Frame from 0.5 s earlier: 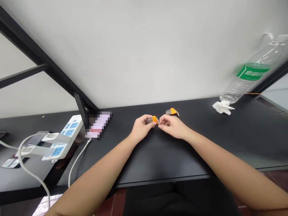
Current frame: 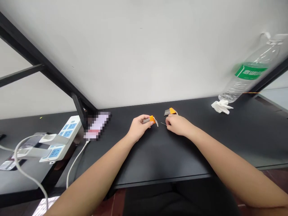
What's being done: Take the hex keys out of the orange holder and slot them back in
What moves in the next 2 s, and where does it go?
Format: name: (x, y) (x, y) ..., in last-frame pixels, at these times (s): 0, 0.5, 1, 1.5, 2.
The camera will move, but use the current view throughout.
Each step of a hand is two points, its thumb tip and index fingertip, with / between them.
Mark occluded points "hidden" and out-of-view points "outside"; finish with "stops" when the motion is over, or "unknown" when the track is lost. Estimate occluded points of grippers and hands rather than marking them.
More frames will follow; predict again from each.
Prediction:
orange holder with hex keys: (152, 119) (155, 123) (155, 124) (156, 126) (158, 126)
left hand: (156, 122)/(153, 119) (157, 124)/(155, 122) (157, 125)/(155, 123) (159, 128)/(156, 125) (161, 128)/(159, 126)
right hand: (169, 125)/(170, 127) (167, 126)/(166, 126) (165, 124)/(165, 126) (167, 125)/(166, 126) (159, 126)/(158, 128)

